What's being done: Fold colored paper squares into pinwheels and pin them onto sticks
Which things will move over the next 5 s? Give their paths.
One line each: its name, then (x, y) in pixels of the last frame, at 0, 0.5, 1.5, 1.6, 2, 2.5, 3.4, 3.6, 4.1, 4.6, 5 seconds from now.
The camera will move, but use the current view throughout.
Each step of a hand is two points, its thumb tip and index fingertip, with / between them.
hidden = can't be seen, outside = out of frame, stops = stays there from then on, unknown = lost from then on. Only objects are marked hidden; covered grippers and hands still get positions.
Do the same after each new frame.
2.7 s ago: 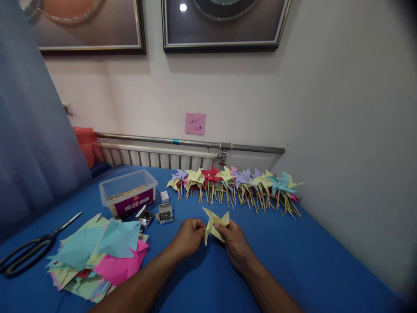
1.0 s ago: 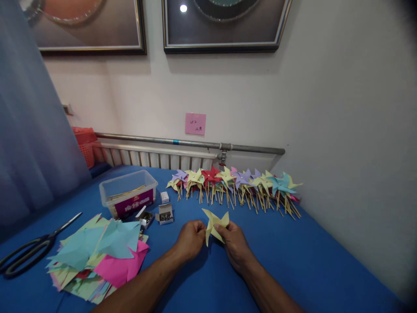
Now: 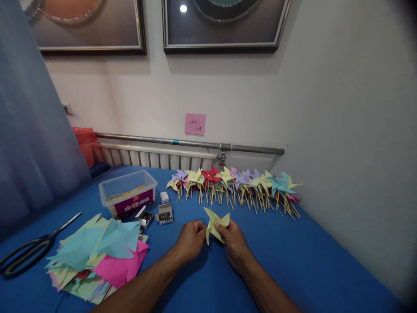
pale yellow paper pinwheel: (216, 225) (216, 225) (216, 225) (216, 225) (216, 226) (216, 226) (220, 222) (221, 221) (213, 207) (214, 206) (218, 205)
thin wooden stick: hidden hidden hidden hidden hidden hidden (201, 247) (204, 244) (208, 232) (210, 230) (214, 230)
left hand: (209, 230)/(206, 237) (208, 230)/(206, 237) (208, 230)/(206, 237) (209, 229)/(206, 237) (208, 230)/(206, 237) (206, 230)/(206, 237) (209, 235)/(206, 240) (211, 239)/(206, 241) (212, 231)/(207, 234) (215, 228)/(208, 233) (217, 235)/(212, 238)
right hand: (214, 221)/(215, 220) (214, 221)/(214, 220) (214, 221)/(214, 220) (214, 221)/(214, 220) (214, 222)/(215, 220) (213, 221)/(214, 219) (217, 219)/(219, 218) (219, 218)/(220, 216) (227, 211)/(225, 215) (210, 224)/(210, 228) (213, 222)/(215, 229)

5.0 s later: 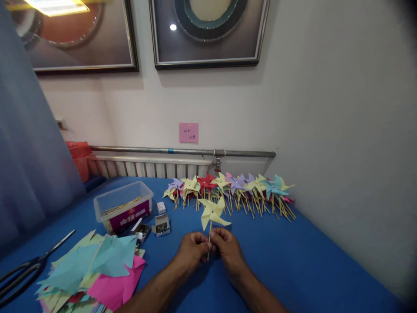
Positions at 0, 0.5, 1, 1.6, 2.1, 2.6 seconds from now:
thin wooden stick: (210, 238) (210, 238) (212, 234) (211, 230) stops

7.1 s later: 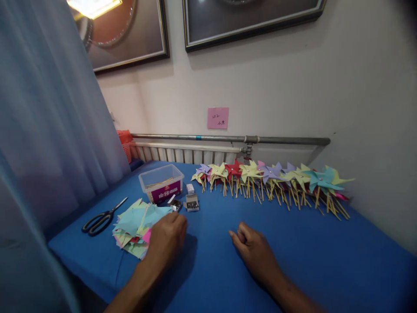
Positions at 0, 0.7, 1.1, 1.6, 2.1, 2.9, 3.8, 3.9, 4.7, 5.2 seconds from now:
light blue paper square: (156, 216) (158, 214) (158, 213) (232, 212) (237, 216) (238, 221) (241, 223) (241, 223) (239, 219) (235, 223)
left hand: (184, 219)/(185, 225) (167, 223)/(167, 223) (159, 220)/(163, 220) (231, 216)/(233, 222) (224, 206)/(224, 208) (232, 210)/(226, 213) (231, 216)/(232, 218) (232, 217)/(233, 219) (231, 211)/(229, 215) (236, 218)/(227, 218)
right hand: (231, 229)/(245, 242) (231, 231)/(244, 243) (231, 231)/(244, 242) (246, 213)/(228, 215) (242, 212)/(236, 209) (238, 215)/(233, 214) (237, 216)/(234, 215) (238, 216)/(235, 216) (239, 216)/(236, 216) (235, 218)/(230, 218)

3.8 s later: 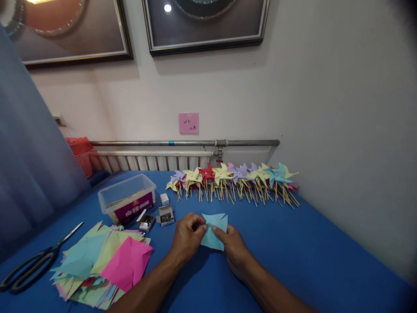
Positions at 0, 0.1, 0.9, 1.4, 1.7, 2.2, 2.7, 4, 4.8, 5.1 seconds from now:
light blue paper square: (214, 231) (214, 231) (212, 227) (208, 232) (208, 232) (208, 232) (207, 233) (208, 238) stops

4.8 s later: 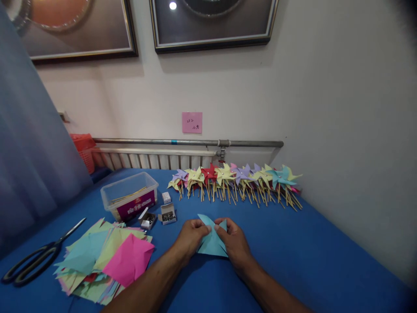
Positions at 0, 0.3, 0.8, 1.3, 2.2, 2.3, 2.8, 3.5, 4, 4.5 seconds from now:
light blue paper square: (212, 237) (212, 237) (213, 240) (214, 243) (212, 235) (211, 235) (203, 226) (206, 230) stops
left hand: (215, 226)/(207, 232) (214, 229)/(208, 231) (215, 231)/(209, 234) (216, 234)/(207, 237) (214, 228)/(205, 232) (213, 227)/(205, 230) (203, 219)/(195, 220) (208, 223)/(200, 226) (210, 226)/(205, 228) (210, 226)/(204, 228)
right hand: (214, 224)/(215, 223) (213, 224)/(214, 224) (213, 222)/(216, 230) (214, 221)/(215, 230) (212, 226)/(214, 223) (212, 224)/(214, 222) (215, 230)/(208, 219) (212, 225)/(210, 227) (213, 226)/(212, 220) (211, 227)/(215, 233)

